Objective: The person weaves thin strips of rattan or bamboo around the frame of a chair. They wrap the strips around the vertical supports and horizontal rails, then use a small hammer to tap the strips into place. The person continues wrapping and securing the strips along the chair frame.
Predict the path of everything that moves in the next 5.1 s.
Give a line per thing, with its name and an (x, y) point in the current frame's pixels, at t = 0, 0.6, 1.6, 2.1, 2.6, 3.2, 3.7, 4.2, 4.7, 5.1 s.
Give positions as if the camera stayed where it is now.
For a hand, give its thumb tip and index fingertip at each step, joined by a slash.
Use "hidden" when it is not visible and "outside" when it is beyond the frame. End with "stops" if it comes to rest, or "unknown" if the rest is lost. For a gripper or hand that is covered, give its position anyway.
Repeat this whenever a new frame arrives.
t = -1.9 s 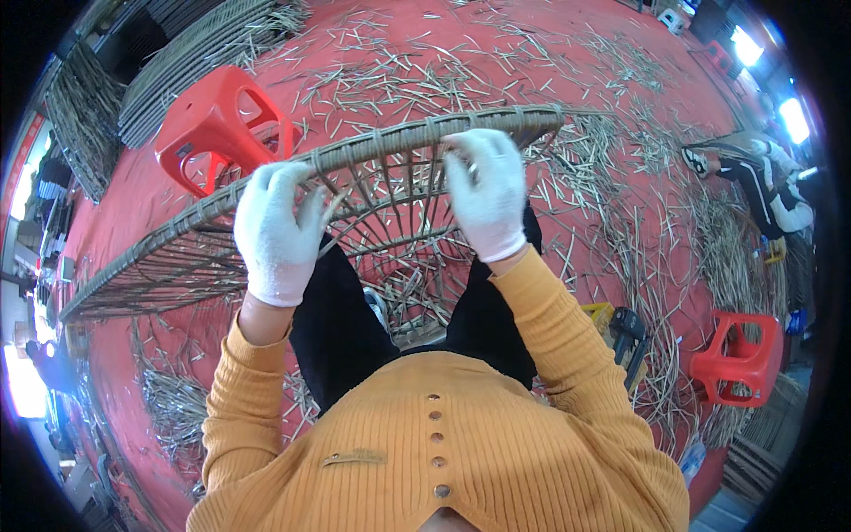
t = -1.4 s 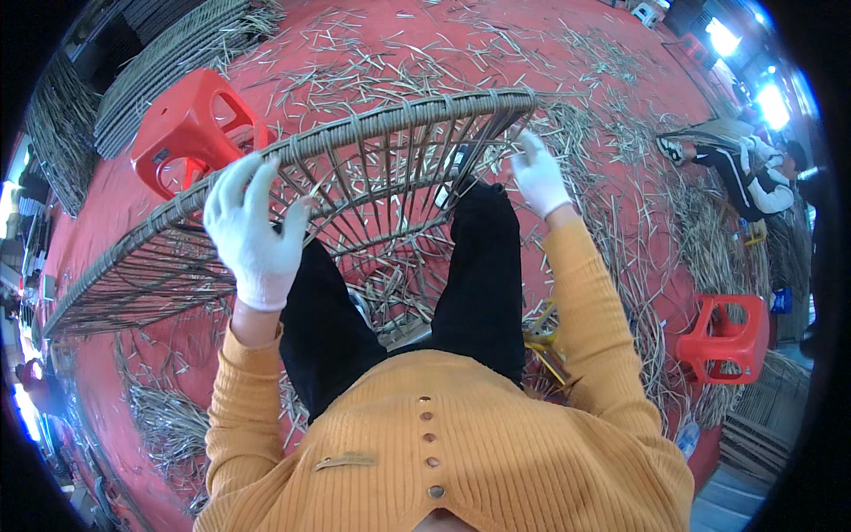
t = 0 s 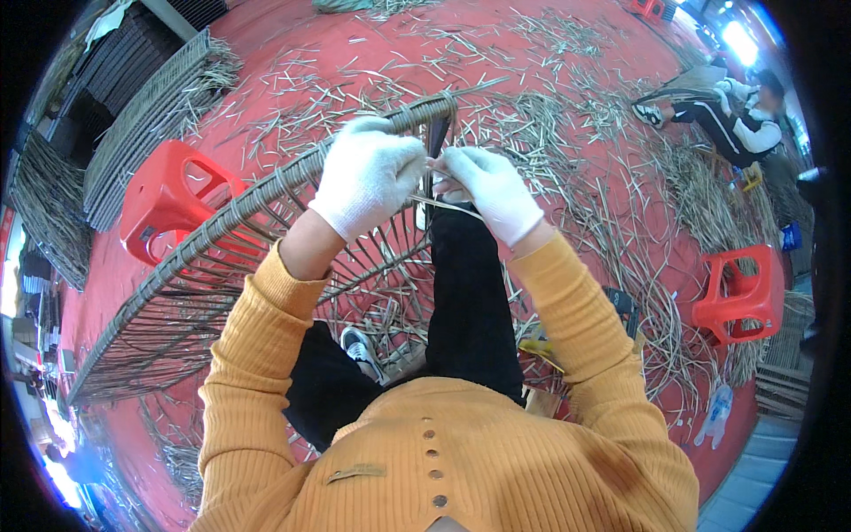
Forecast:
woven rattan chair frame panel: (286, 253) (279, 249) (289, 243) (287, 244) (283, 243) (285, 241) (287, 244) (302, 228) (314, 220) (274, 237)
thin rattan strip: (439, 203) (433, 202) (444, 114) (459, 120) (422, 71) (491, 92) (397, 97) (436, 119) (433, 141) (419, 97)
left hand: (419, 167)/(415, 166) (406, 152)/(403, 156) (407, 90)/(388, 97) (416, 102)/(399, 100) (409, 82)/(386, 99) (369, 89)/(378, 91) (340, 117)/(325, 132) (335, 112)/(326, 135) (330, 111)/(326, 129) (359, 128)/(337, 140)
right hand: (447, 155)/(431, 164) (428, 146)/(413, 129) (464, 73)/(487, 106) (454, 96)/(467, 118) (439, 76)/(450, 82) (627, 31)/(628, 21) (459, 95)/(457, 90) (445, 150)/(447, 149) (436, 171)/(436, 170) (481, 95)/(475, 80)

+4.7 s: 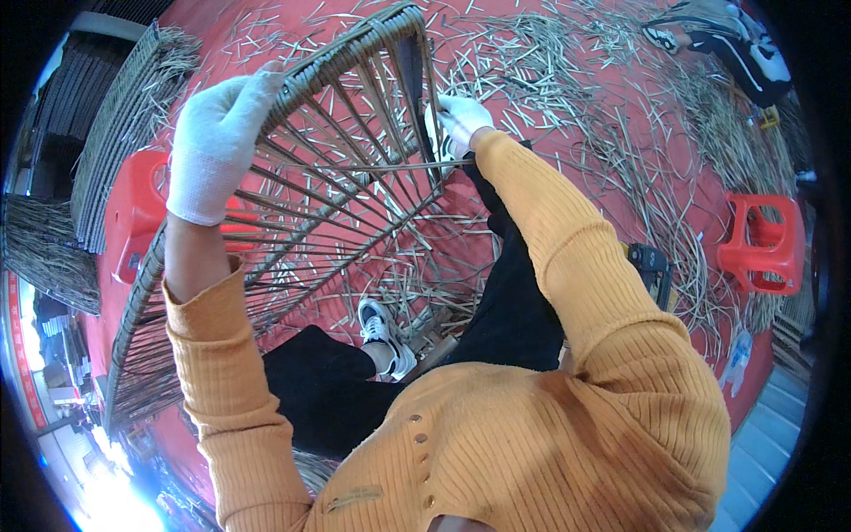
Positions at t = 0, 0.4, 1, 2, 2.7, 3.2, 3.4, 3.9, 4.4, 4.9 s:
woven rattan chair frame panel: (286, 219) (245, 250) (232, 279) (228, 283) (226, 296) (212, 315) (224, 304) (210, 327) (210, 324) (202, 331)
thin rattan strip: (428, 80) (399, 26) (387, 93) (346, 140) (310, 162) (222, 195) (268, 203) (187, 232) (218, 215) (201, 255)
left hand: (273, 72)/(278, 96) (319, 85)/(298, 106) (369, 117)/(393, 106) (325, 133)/(348, 120) (307, 157)/(319, 131) (204, 218)/(228, 213) (252, 199)/(268, 176) (167, 260)/(191, 244) (225, 224)/(238, 226) (194, 262)/(205, 239)
right hand: (437, 113)/(437, 111) (486, 15)/outside (401, 76)/(401, 66) (333, 106)/(330, 95) (298, 134)/(297, 122) (235, 172)/(222, 157) (261, 175)/(244, 159) (199, 214)/(197, 199) (219, 213)/(205, 199) (196, 244)/(193, 235)

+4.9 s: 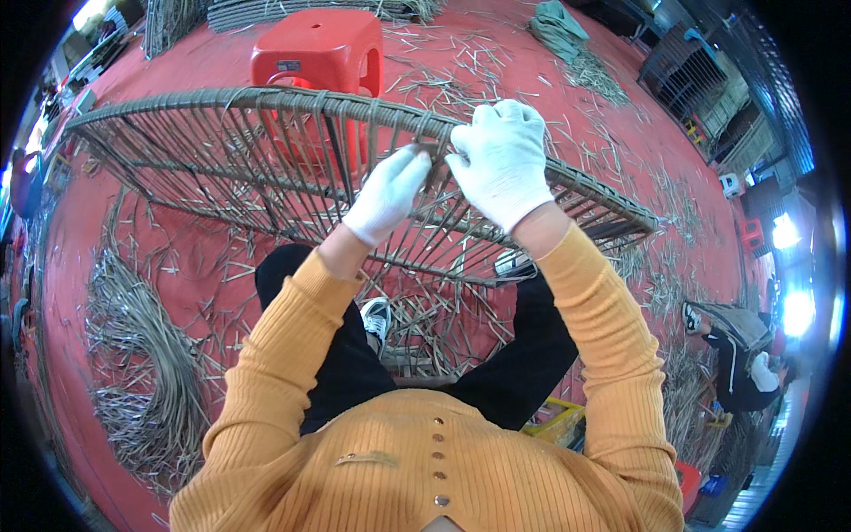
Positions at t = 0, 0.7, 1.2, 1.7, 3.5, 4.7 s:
woven rattan chair frame panel: (356, 190) (331, 189) (311, 193) (305, 189) (311, 200) (355, 178)
thin rattan strip: (436, 160) (395, 141) (383, 89) (359, 139) (262, 110) (453, 103)
left hand: (423, 154)/(438, 153) (383, 133)/(400, 143) (367, 91)/(365, 104) (348, 126)/(366, 125) (149, 127)/(156, 107) (414, 101)/(416, 94)
right hand: (457, 154)/(463, 149) (413, 139)/(419, 133) (405, 108)/(418, 93) (367, 114)/(372, 109) (362, 131)/(365, 116) (484, 125)/(482, 106)

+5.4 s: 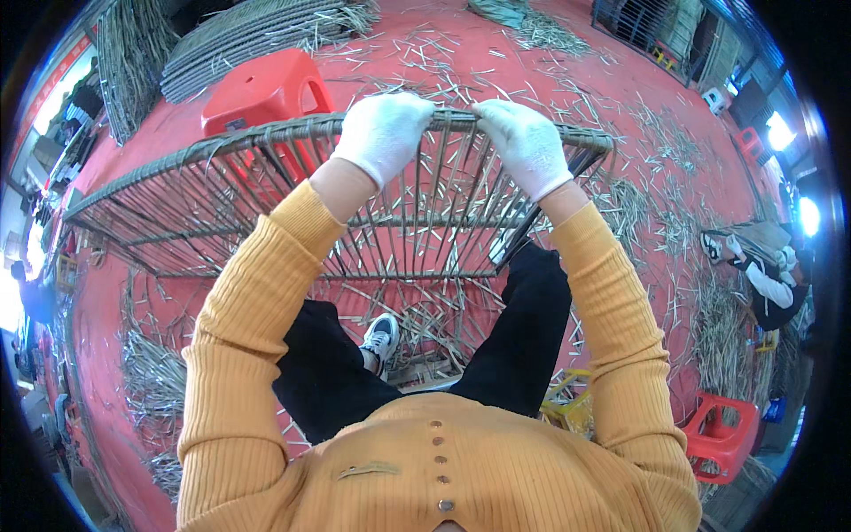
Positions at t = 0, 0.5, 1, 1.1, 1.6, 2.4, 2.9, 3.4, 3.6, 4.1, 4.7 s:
woven rattan chair frame panel: (339, 213) (355, 201) (366, 194) (365, 198) (382, 194) (358, 214) (360, 218) (349, 201) (346, 197) (355, 182) (343, 215)
thin rattan strip: (455, 112) (505, 118) (545, 125) (552, 127) (592, 139) (606, 155) (608, 156) hidden hidden hidden hidden
thin rattan strip: hidden hidden hidden hidden hidden hidden hidden hidden hidden (259, 450) (190, 334)
left hand: (408, 124)/(409, 117) (466, 116)/(473, 112) (517, 121)/(517, 124) (528, 126)/(526, 130) (575, 139)/(572, 135) (582, 158)/(576, 151) (586, 156)/(575, 155) (225, 354)/(217, 343) (274, 467)/(272, 467) (267, 449)/(265, 466) (215, 359)/(213, 348)
right hand: (482, 125)/(477, 111) (537, 125)/(534, 112) (572, 130)/(568, 118) (575, 140)/(571, 127) (620, 158)/(599, 161) (636, 141)/(623, 141) (637, 151)/(618, 154) (547, 85)/(547, 75) (570, 78)/(574, 68) (560, 86)/(577, 71) (507, 127)/(521, 102)

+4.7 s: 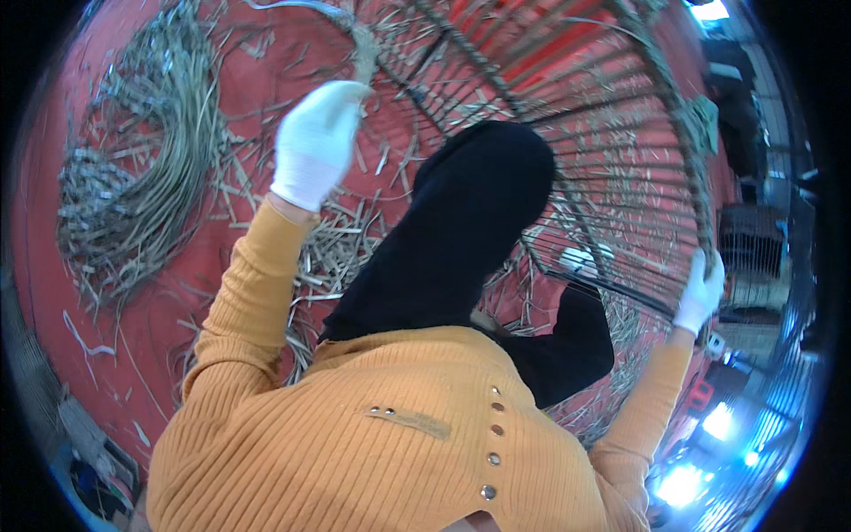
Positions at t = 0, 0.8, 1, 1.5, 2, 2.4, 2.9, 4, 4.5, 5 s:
woven rattan chair frame panel: (558, 140) (612, 192) (615, 197) (622, 202) (629, 207) (629, 207) (630, 204) (641, 213) (628, 200) (619, 188)
thin rattan strip: (362, 53) (632, 346) (641, 331) (656, 316) (703, 282) (684, 211) (640, 109) (685, 277) (683, 315) (673, 294)
left hand: (354, 108)/(367, 95) (676, 316)/(677, 306) (675, 309)/(678, 299) (680, 309)/(679, 301) (726, 219)/(719, 218) outside unknown
right hand: (699, 251)/(709, 247) (673, 317)/(669, 308) (671, 323)/(666, 309) (665, 310)/(657, 297) (699, 335)/(697, 330) (695, 342)/(696, 339) (692, 274)/(704, 271) (694, 312)/(695, 309) (678, 315)/(686, 324) (683, 308)/(692, 306)

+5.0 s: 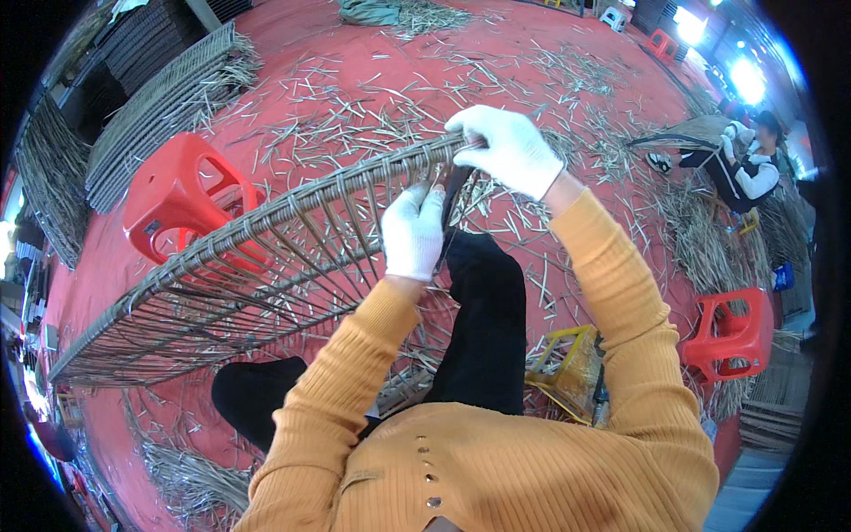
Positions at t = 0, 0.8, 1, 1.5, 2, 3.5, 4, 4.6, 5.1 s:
woven rattan chair frame panel: (279, 273) (271, 277) (266, 281) (267, 288) (265, 288) (236, 305) (226, 307) (222, 312) (213, 316)
thin rattan strip: (440, 174) (411, 178) (366, 166) (377, 197) (351, 221) (195, 338) (267, 238) (252, 264) (226, 263)
left hand: (436, 187)/(436, 193) (403, 197)/(405, 208) (339, 189)/(357, 196) (371, 195)/(376, 193) (333, 214)/(344, 199) (117, 374)/(109, 374) (265, 240)/(278, 226) (242, 258)/(262, 245) (225, 260)/(230, 257)
right hand: (465, 158)/(466, 140) (421, 165)/(433, 146) (395, 180)/(386, 169) (386, 182)/(391, 168) (351, 192)/(345, 177) (264, 239)/(270, 226) (271, 231)/(267, 223) (244, 253)/(239, 238) (228, 246)/(223, 231)

